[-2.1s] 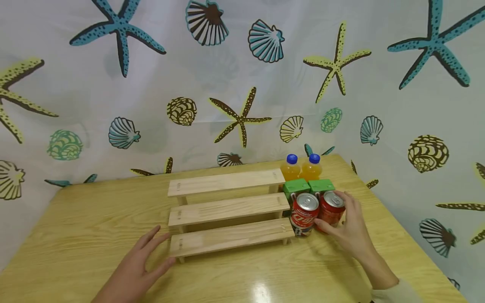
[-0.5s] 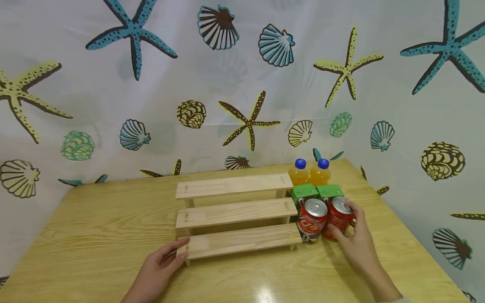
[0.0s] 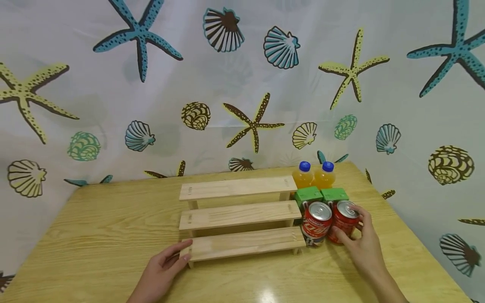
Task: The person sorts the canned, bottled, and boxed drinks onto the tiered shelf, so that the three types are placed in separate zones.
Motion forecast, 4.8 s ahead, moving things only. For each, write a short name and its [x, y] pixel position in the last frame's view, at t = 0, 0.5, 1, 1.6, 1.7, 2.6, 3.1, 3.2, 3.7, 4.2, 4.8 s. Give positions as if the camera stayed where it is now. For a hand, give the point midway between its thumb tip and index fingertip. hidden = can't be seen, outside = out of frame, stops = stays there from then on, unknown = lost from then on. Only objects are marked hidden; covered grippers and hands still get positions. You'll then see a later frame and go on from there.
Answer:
red cola can: [344, 220] [345, 220] [349, 215] [352, 208] [353, 206] [359, 196] [353, 193] [351, 193] [336, 191] [323, 189] [306, 185]
right hand: [320, 208] [321, 208] [325, 203] [330, 196] [330, 194] [337, 183] [332, 181] [330, 180] [316, 177] [303, 175] [286, 171]

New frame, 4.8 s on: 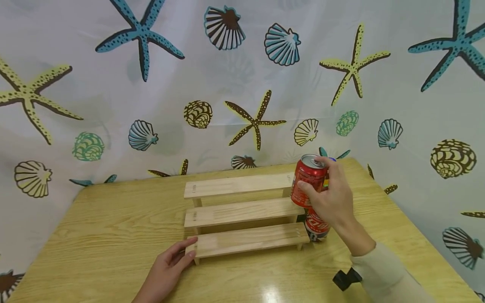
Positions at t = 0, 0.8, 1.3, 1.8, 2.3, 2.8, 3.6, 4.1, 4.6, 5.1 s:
red cola can: [308, 181] [274, 178] [255, 173] [245, 171] [232, 169] [225, 169] [216, 170] stops
right hand: [289, 168] [256, 165] [239, 160] [229, 159] [216, 158] [209, 158] [201, 158] [202, 159] [204, 159] [212, 159]

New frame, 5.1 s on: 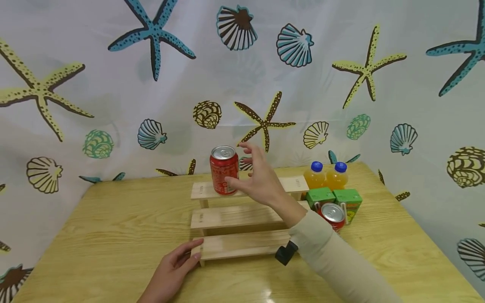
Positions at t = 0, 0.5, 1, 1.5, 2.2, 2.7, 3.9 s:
right hand: [221, 160] [229, 164] [237, 167] [245, 170] [257, 176] [261, 181] [288, 190]

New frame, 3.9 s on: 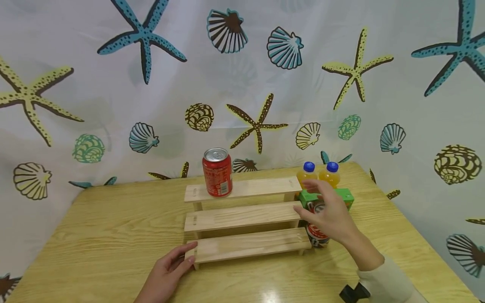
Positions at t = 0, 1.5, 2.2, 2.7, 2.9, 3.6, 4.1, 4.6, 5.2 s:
red cola can with blue and white print: [318, 229] [318, 229] [322, 222] [322, 222] [322, 221] [320, 220] [321, 220] [324, 218] [325, 214]
right hand: [281, 191] [297, 208] [301, 212] [300, 213] [299, 213] [298, 212] [298, 213] [300, 210] [302, 206]

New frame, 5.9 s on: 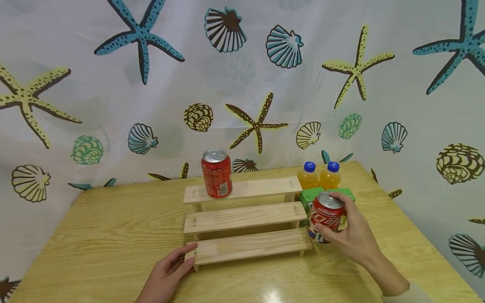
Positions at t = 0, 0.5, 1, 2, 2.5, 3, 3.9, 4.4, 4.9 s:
red cola can with blue and white print: [326, 217] [321, 213] [313, 206] [294, 192] [287, 184] [282, 178] [278, 173] stops
right hand: [302, 202] [300, 198] [292, 192] [274, 180] [267, 172] [262, 167] [259, 162] stops

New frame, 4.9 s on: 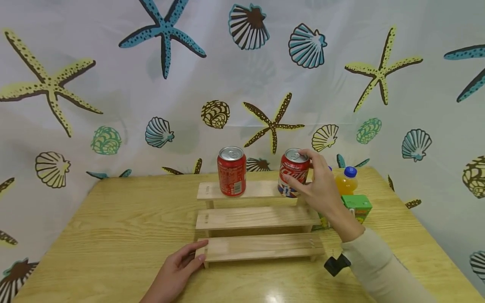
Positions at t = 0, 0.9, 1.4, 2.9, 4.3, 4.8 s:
right hand: [274, 163] [288, 171] [291, 177] [319, 181] [332, 190] [335, 196]

